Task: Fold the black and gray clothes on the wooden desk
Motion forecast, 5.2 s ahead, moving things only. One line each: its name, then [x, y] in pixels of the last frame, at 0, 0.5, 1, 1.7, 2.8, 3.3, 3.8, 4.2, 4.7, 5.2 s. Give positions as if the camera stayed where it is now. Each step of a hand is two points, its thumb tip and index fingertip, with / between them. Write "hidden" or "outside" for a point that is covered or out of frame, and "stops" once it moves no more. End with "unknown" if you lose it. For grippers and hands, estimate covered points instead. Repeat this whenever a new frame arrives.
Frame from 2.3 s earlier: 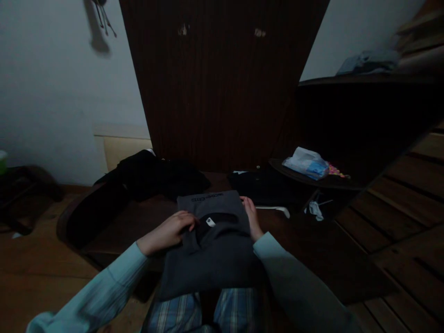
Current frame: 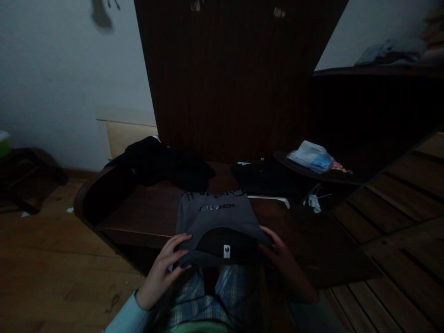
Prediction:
gray printed sweatshirt: [221, 228] [218, 230] [218, 230] [217, 232] [209, 221] [206, 207] [205, 206] [203, 205] [201, 208] [198, 208]
left hand: [189, 263]/[194, 257] [171, 229]/[170, 220] [186, 192]/[183, 199] [184, 195]/[179, 201] [177, 218]/[183, 205] [186, 231]/[194, 221] [211, 238]/[223, 232] [199, 209]/[203, 201] [198, 217]/[201, 205] [196, 210]/[198, 196]
right hand: [259, 244]/[257, 227] [269, 239]/[269, 230] [245, 195]/[243, 188] [247, 202]/[252, 199] [218, 188]/[216, 182] [209, 199]/[207, 197] [229, 204]/[219, 201] [229, 200]/[218, 196] [226, 229]/[218, 229] [224, 220]/[214, 216]

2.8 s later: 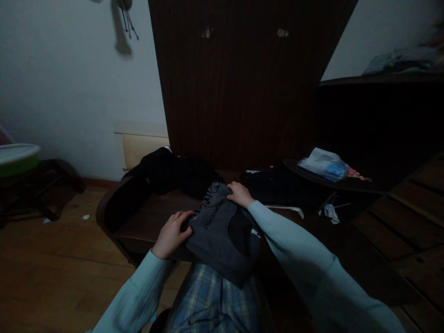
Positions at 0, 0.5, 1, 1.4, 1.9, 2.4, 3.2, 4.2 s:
gray printed sweatshirt: [221, 231] [218, 217] [217, 216] [215, 215] [213, 218] [210, 217] [213, 219] [201, 212]
left hand: [190, 227]/[195, 215] [199, 241]/[206, 231] [224, 249]/[236, 243] [210, 218]/[214, 210] [210, 226]/[211, 214] [207, 219]/[208, 205] [222, 233]/[227, 210] [136, 206]/[133, 202]
right hand: [228, 197]/[226, 191] [221, 208]/[219, 206] [241, 214]/[231, 211] [241, 209]/[230, 206] [239, 240]/[230, 240] [236, 230]/[226, 226] [233, 219]/[226, 217] [243, 203]/[239, 194]

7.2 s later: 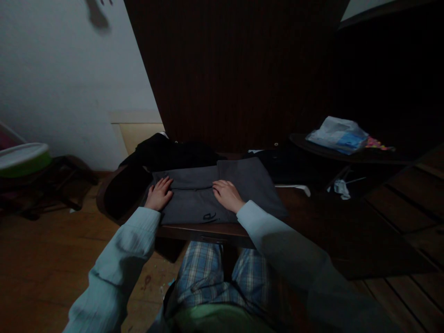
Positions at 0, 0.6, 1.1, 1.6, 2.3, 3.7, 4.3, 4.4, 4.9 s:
left hand: [169, 191]/[173, 180] [170, 193]/[175, 189] [168, 191]/[177, 183] [164, 189]/[168, 187] [163, 188]/[165, 184] [157, 187]/[151, 182] [152, 181]/[153, 185] [151, 180]/[150, 182] [156, 186]/[149, 186]

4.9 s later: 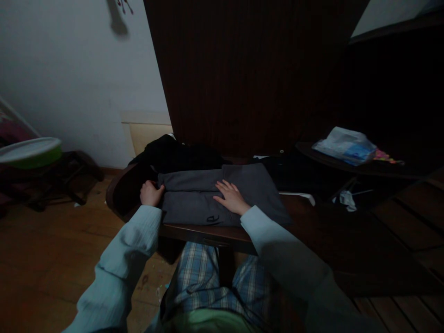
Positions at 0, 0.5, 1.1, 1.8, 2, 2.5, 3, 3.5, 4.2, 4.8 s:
gray printed sweatshirt: [221, 196] [221, 195] [219, 195] [202, 193] [214, 193] [225, 195] [224, 196] [223, 194] [232, 199] [224, 194]
left hand: [162, 186]/[156, 185] [163, 185]/[158, 187] [165, 187]/[160, 189] [150, 158]/[149, 161] [183, 150]/[184, 151] [235, 203]/[237, 181] [205, 214]/[205, 194] [236, 213]/[237, 211] [210, 218]/[208, 203] [229, 245]/[237, 234]

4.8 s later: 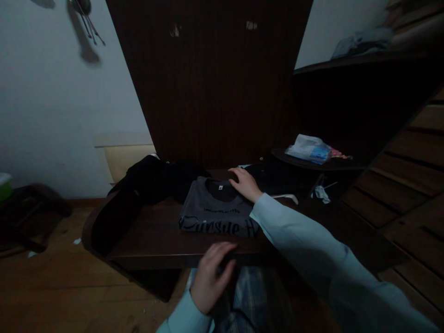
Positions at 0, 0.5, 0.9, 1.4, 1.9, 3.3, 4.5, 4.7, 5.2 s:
gray printed sweatshirt: [217, 207] [220, 206] [225, 211] [228, 217] [228, 221] [229, 219] stops
left hand: [231, 260]/[237, 246] [188, 219]/[186, 219] [197, 232]/[196, 230] [198, 226]/[197, 239] [201, 227]/[199, 237] [201, 261]/[201, 246] [198, 252]/[195, 252] [196, 255]/[198, 254] [192, 241]/[189, 243]
right hand: [231, 179]/[227, 172] [252, 230]/[250, 227] [263, 224]/[262, 223] [264, 219]/[265, 224] [261, 214]/[260, 219] [271, 237]/[266, 231] [269, 232]/[269, 229] [270, 234]/[265, 230] [269, 227]/[266, 231]

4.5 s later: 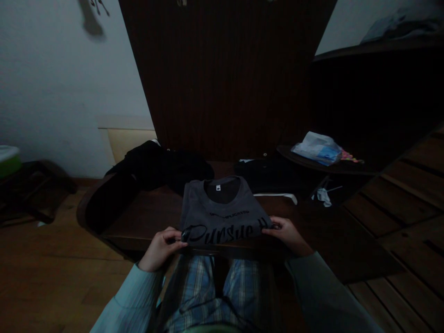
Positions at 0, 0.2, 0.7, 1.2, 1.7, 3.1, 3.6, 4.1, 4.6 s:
left hand: [187, 243]/[185, 242] [186, 245]/[188, 245] [183, 231]/[181, 232] [179, 232]/[181, 234] [191, 212]/[188, 199] [187, 202]/[187, 194] [180, 202]/[178, 197] [186, 191]/[186, 198] [185, 190]/[183, 194]
right hand: [262, 231]/[262, 228] [263, 232]/[259, 228] [263, 226]/[259, 229] [266, 203]/[263, 211] [247, 205]/[251, 206] [246, 204]/[243, 198] [252, 201]/[248, 194] [251, 194]/[246, 194] [251, 190]/[254, 190]

